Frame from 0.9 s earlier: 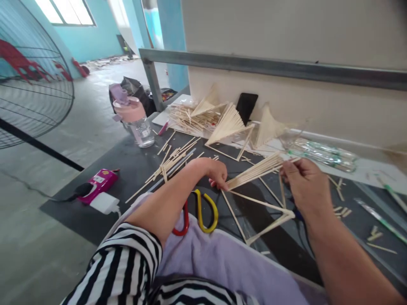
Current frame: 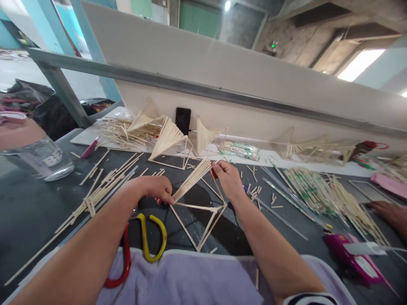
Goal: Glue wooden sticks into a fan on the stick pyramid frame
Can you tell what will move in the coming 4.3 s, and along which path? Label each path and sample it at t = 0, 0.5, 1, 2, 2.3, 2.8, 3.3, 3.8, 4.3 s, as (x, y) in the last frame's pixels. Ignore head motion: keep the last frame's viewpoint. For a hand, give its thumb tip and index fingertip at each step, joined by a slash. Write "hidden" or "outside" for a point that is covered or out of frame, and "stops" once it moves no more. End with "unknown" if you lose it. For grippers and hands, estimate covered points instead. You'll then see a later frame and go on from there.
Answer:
single wooden stick: (195, 181) (194, 183) (194, 183) (196, 182) (196, 182) (195, 183) (196, 182) (222, 168) (217, 185)
left hand: (172, 203)/(163, 204) (173, 203)/(164, 204) (168, 201)/(163, 201) (174, 204)/(166, 203) (173, 203)/(166, 203) (171, 203)/(165, 202) (172, 204)/(167, 203) (191, 170)/(193, 169) (214, 187)/(213, 190)
right hand: (213, 163)/(213, 173) (212, 166)/(213, 171) (212, 167)/(213, 172) (213, 166)/(215, 171) (213, 166)/(214, 170) (213, 167)/(215, 170) (213, 167)/(214, 170) (227, 164)/(226, 168) (216, 185)/(214, 185)

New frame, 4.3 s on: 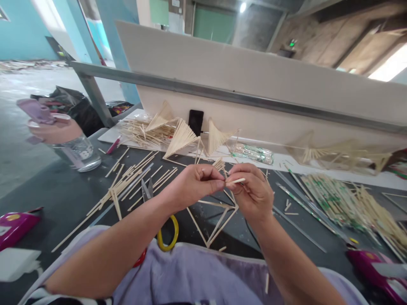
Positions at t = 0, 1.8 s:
single wooden stick: (229, 183) (172, 145)
scissors with red and yellow handles: (155, 219) (259, 178)
left hand: (226, 184)/(224, 187) (189, 146)/(184, 148)
right hand: (228, 183)/(227, 182) (247, 182)/(247, 164)

